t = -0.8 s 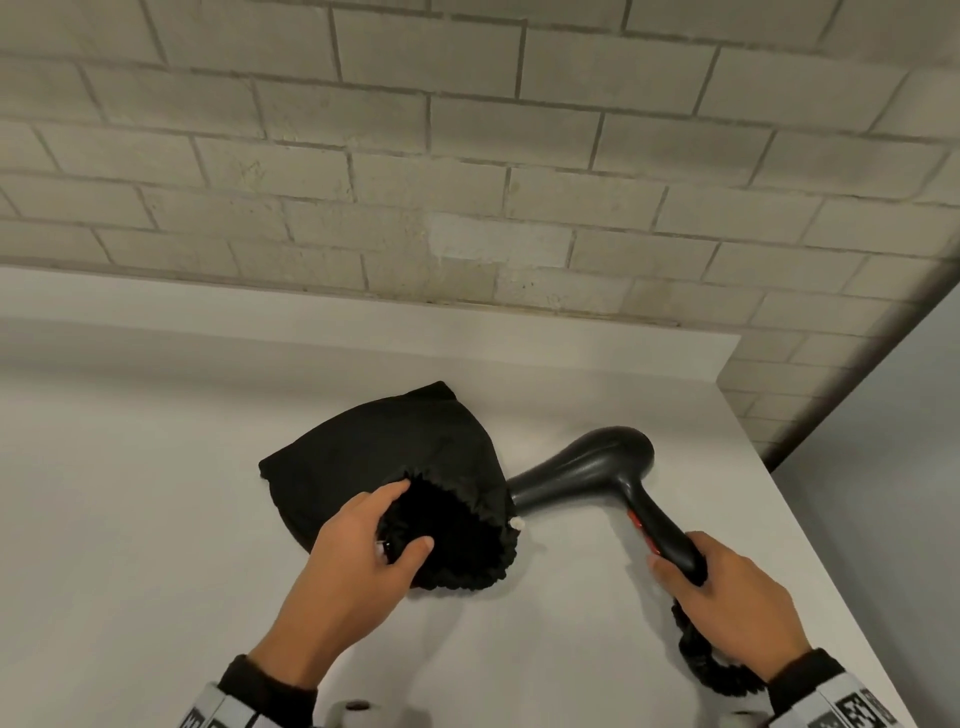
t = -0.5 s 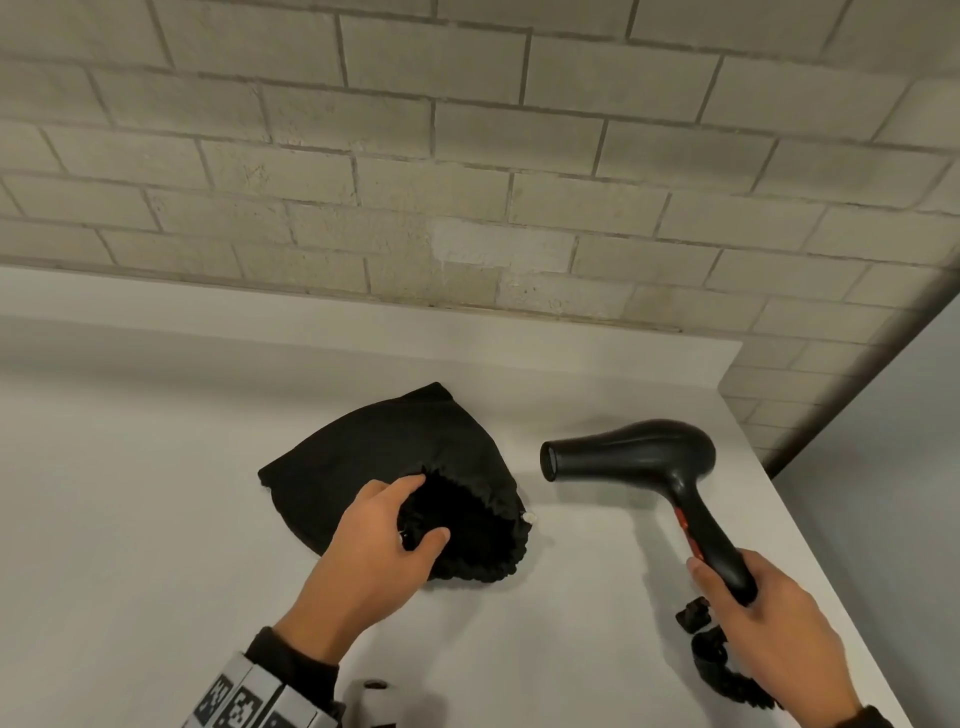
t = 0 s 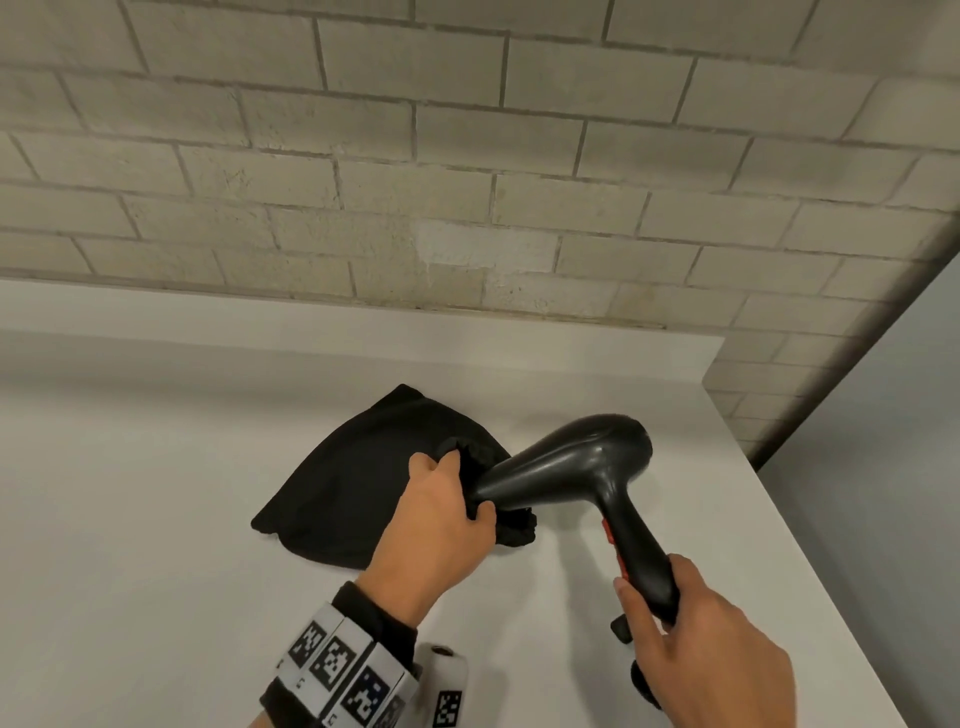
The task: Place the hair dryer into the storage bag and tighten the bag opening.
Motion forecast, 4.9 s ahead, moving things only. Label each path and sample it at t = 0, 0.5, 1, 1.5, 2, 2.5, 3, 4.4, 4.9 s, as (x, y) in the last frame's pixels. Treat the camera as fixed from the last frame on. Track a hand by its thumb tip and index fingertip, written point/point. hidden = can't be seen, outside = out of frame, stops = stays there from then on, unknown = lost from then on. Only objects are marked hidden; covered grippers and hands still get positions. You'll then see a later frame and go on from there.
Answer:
black hair dryer: (603, 473) (541, 485) (556, 583) (559, 617) (530, 563) (524, 549) (523, 556) hidden hidden
black drawstring storage bag: (378, 477) (376, 488) (423, 493) (434, 509) (431, 496) (429, 492) (422, 489) (422, 506) (428, 528)
left hand: (494, 495)/(474, 460) (505, 466)/(499, 406) (516, 462)/(574, 416) (512, 620)/(593, 591) (446, 650)/(475, 593) (444, 608)/(472, 518) (456, 656)/(504, 565) (406, 658)/(426, 600) (378, 701)/(372, 661)
right hand: (616, 573)/(646, 569) (565, 627)/(594, 600) (542, 647)/(567, 624) (543, 582)/(554, 591) (543, 632)/(532, 586) (552, 564)/(535, 600) (543, 530)/(518, 552) (459, 643)/(455, 605) (521, 619)/(542, 602)

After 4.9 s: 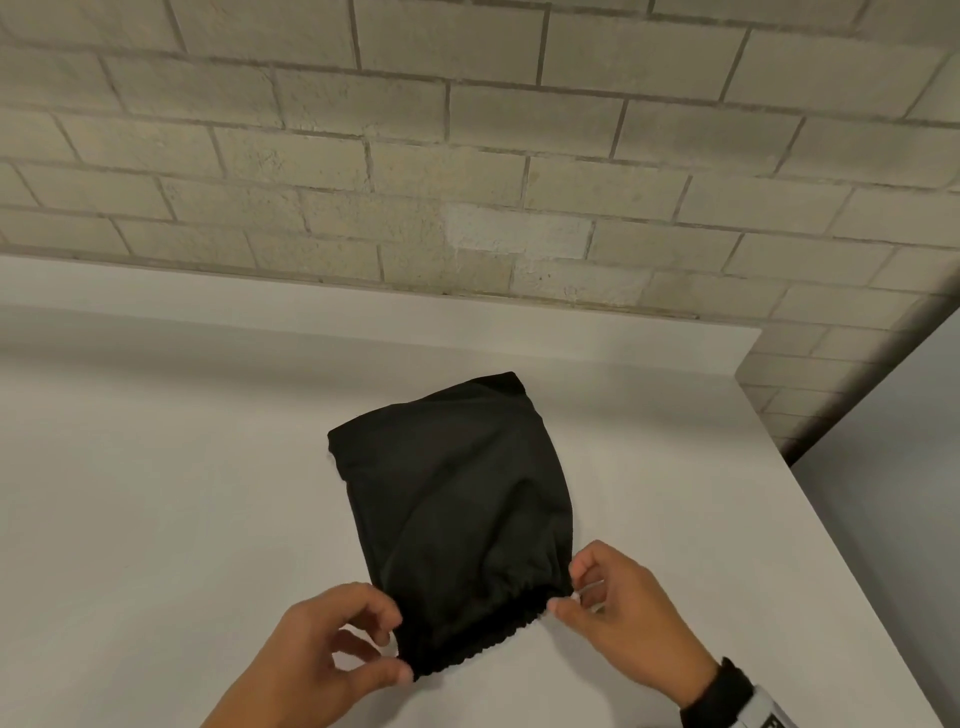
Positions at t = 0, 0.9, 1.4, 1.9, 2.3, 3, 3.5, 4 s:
black drawstring storage bag: (458, 513) (459, 516) (465, 515) (468, 513) (470, 501) (433, 442) (399, 374) (399, 381)
left hand: (408, 679)/(403, 640) (303, 686)/(333, 672) (242, 689)/(278, 666) (417, 561)/(425, 554) (473, 554)/(394, 523) (423, 507)/(426, 462) (381, 415)/(384, 391) (369, 410)/(321, 388)
right hand: (548, 607)/(570, 591) (630, 634)/(628, 636) (663, 650)/(655, 643) (545, 553)/(544, 533) (488, 529)/(537, 512) (425, 451)/(430, 448) (379, 373)/(408, 393) (416, 401)/(441, 416)

